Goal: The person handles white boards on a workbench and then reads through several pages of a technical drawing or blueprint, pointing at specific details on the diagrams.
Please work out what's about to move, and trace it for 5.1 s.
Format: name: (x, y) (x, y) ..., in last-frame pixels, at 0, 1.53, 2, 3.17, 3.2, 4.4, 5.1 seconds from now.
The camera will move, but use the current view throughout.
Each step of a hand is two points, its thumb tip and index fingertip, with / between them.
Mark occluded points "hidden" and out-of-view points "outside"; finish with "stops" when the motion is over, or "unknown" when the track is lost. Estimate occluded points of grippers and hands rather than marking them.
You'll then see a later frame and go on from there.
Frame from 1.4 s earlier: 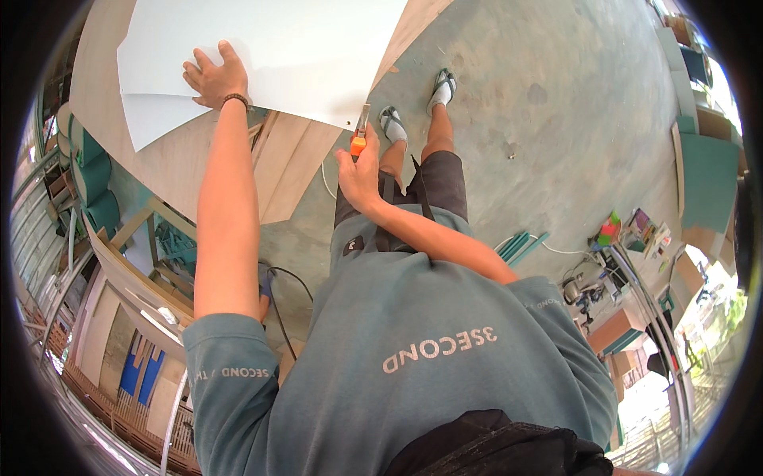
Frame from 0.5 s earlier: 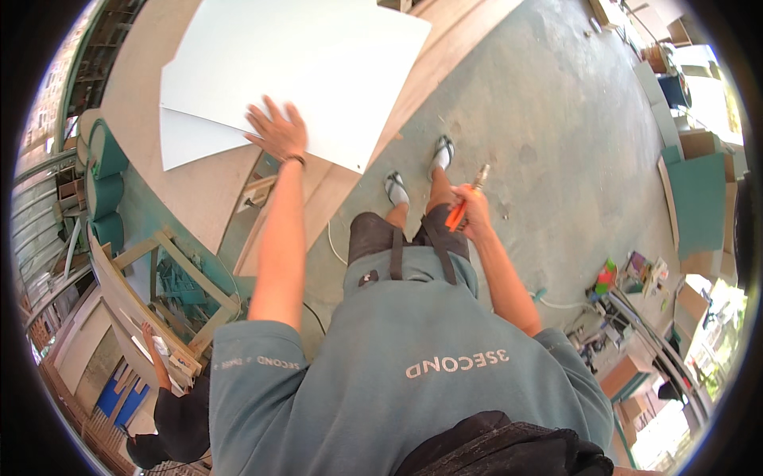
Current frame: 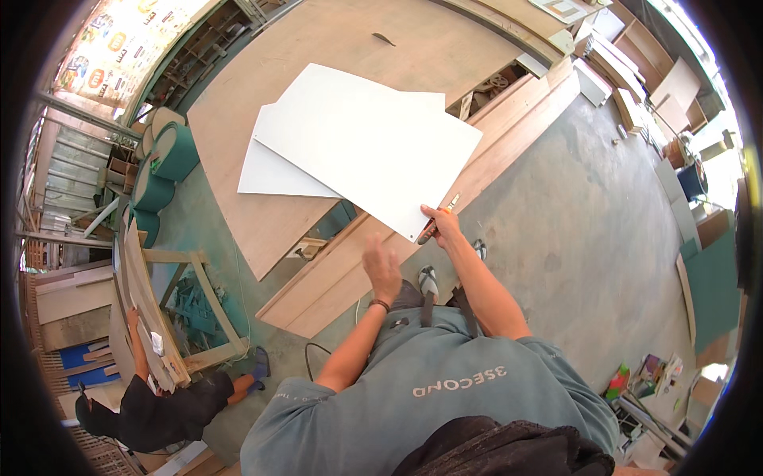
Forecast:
white board with corner hole: (367, 140) (441, 116) (487, 45) (573, 14) (571, 13) (550, 2) (550, 2)
white board with wooden edge: (274, 170) (274, 170) (274, 170) (274, 170) (274, 170) (274, 170) (345, 157)
orange-handled pliers: (436, 221) (556, 143) (595, 91) (625, 35) (623, 34) (560, 39) (474, 137)
left hand: (394, 251)/(380, 234) (428, 151)/(431, 138) (500, 60)/(499, 55) (560, 5)/(564, 8) (558, 4)/(562, 7) (545, 175)/(540, 175) (423, 210)/(414, 222)
right hand: (421, 203)/(427, 208) (548, 142)/(541, 140) (590, 86)/(582, 86) (617, 29)/(620, 34) (615, 29)/(618, 34) (562, 45)/(554, 40) (480, 143)/(476, 137)

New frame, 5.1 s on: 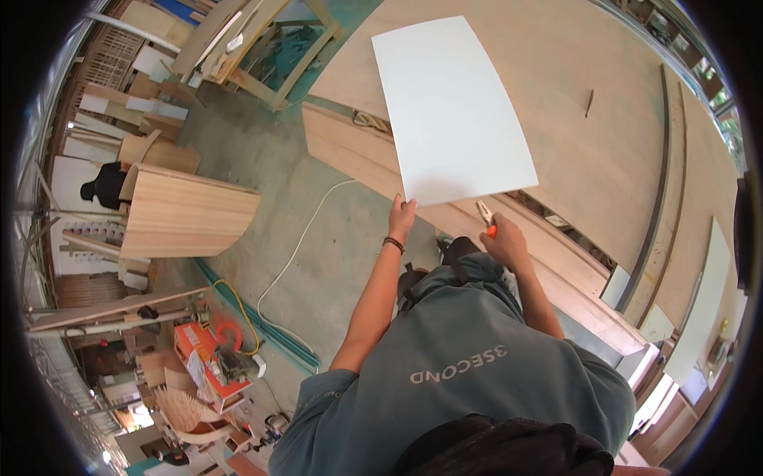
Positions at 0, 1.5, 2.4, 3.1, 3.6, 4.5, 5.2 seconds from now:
white board with wooden edge: (451, 113) (448, 102) (368, 106) (405, 72) (412, 80) (429, 113) (476, 105)
orange-handled pliers: (490, 227) (466, 230) (465, 129) (459, 212) (420, 286) (445, 347) (459, 380)
left hand: (412, 200)/(403, 196) (380, 64)/(371, 54) (293, 158)/(285, 167) (367, 142)/(376, 160) (322, 105)/(335, 116) (367, 158)/(378, 166) (588, 211)/(592, 184)
right hand: (484, 236)/(493, 229) (457, 211)/(470, 226) (452, 125)/(472, 121) (448, 203)/(462, 204) (411, 279)/(412, 285) (437, 342)/(439, 344) (458, 375)/(457, 374)

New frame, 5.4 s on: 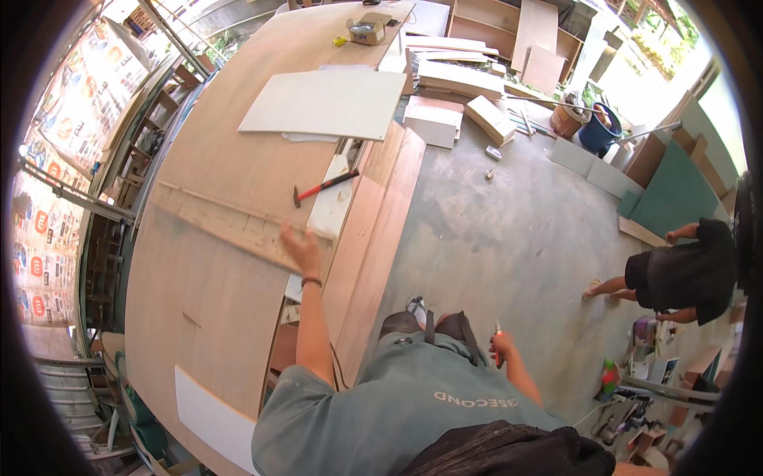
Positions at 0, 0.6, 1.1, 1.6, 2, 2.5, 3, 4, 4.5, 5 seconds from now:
white board with corner hole: (324, 104) (324, 104) (324, 104) (337, 86) (335, 89) (335, 42) (326, 42) (319, 55) (325, 61) (335, 68)
orange-handled pliers: (498, 345) (505, 205) (494, 115) (386, 60) (375, 54) stops
hammer with red and black handle: (323, 187) (314, 193) (302, 165) (304, 153) stops
stapled set of technical drawings: (310, 137) (310, 137) (310, 137) (310, 137) (310, 137) (338, 90) (349, 106) (336, 100) (350, 66) outside
left hand: (307, 233)/(280, 225) (332, 170)/(311, 176) (310, 159)/(291, 163) (408, 104)/(382, 93) (393, 118)/(382, 97) (357, 65)/(345, 48) (336, 52)/(322, 34) (328, 65)/(315, 47) (340, 82)/(328, 63) (390, 97)/(387, 85)
right hand: (489, 339)/(488, 341) (512, 268)/(512, 272) (494, 117)/(496, 120) (392, 62)/(385, 57) (373, 65)/(366, 59) (362, 85)/(362, 75) (370, 96)/(377, 98) (347, 90)/(347, 89) (360, 52)/(353, 54) outside

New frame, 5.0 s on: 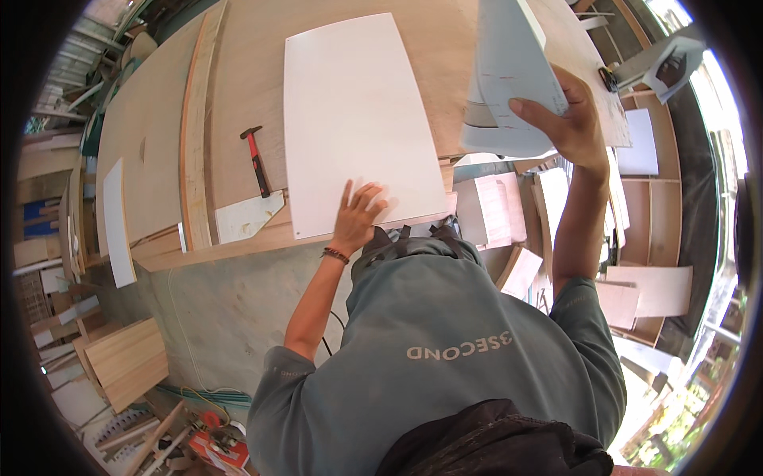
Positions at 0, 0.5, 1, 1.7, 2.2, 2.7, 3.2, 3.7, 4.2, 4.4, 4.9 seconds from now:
white board with corner hole: (355, 121) (365, 102) stops
stapled set of technical drawings: (510, 77) (365, 130) (390, 172) (403, 166) (402, 168) (387, 174) (379, 179) (372, 181) (368, 181) (380, 175) (388, 167)
left hand: (368, 216)/(384, 204) (389, 219)/(398, 203) (429, 221)/(432, 193) (378, 173)/(373, 181) (271, 193)/(263, 183) (241, 220)/(232, 213) (237, 212)/(230, 204) (291, 191)/(282, 179) (276, 171)/(271, 171) (245, 187)/(239, 188) (287, 169)/(284, 151)
right hand: (515, 105)/(510, 69) (471, 115)/(469, 96) (472, 167)/(474, 160) (467, 145)/(451, 154) (461, 144)/(460, 152) (471, 164)/(483, 164) (477, 157)/(484, 159) (448, 137)/(454, 132) (426, 122)/(432, 105) (474, 177)/(491, 166) (482, 172)/(489, 171)

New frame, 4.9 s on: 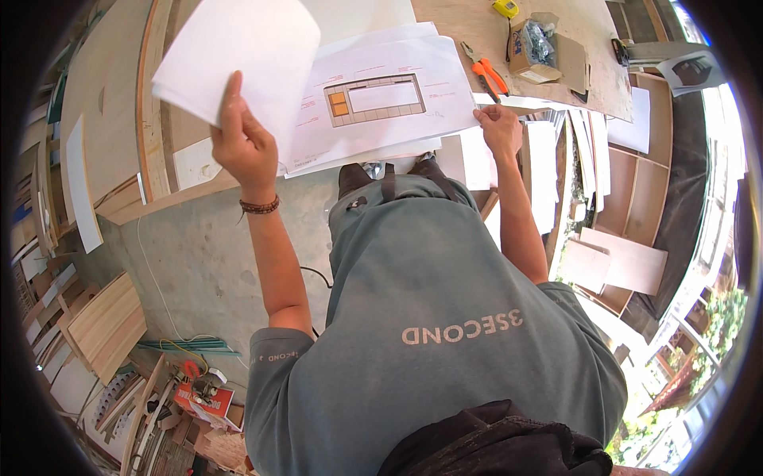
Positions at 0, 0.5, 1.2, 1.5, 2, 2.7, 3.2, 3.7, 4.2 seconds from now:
stapled set of technical drawings: (372, 98) (376, 94) (361, 98) (371, 94) (378, 93) (361, 97) (359, 94) (352, 97) (350, 100)
left hand: (241, 99)/(238, 77) (366, 96)/(359, 68) (160, 140)/(159, 149) (184, 123)/(172, 112) (350, 80)/(314, 46) (171, 145)/(159, 149) (164, 133)/(155, 137) (156, 137)/(146, 139) (159, 133)/(147, 132)
right hand: (476, 114)/(484, 115) (436, 45)/(434, 37) (460, 120)/(474, 113) (470, 109)/(479, 111) (380, 13)/(370, 18) (466, 165)/(472, 164) (464, 210)/(466, 207) (452, 237)/(453, 221) (418, 283)/(421, 241)

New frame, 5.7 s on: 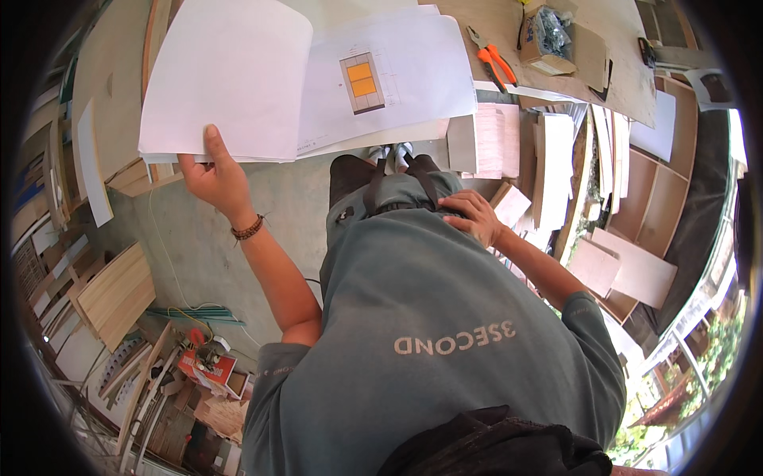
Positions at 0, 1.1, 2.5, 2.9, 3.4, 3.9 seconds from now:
left hand: (208, 127)/(196, 122) (266, 99)/(249, 90) (248, 117)/(224, 121) (249, 107)/(244, 104) (258, 106)/(262, 103) (256, 90)/(261, 95)

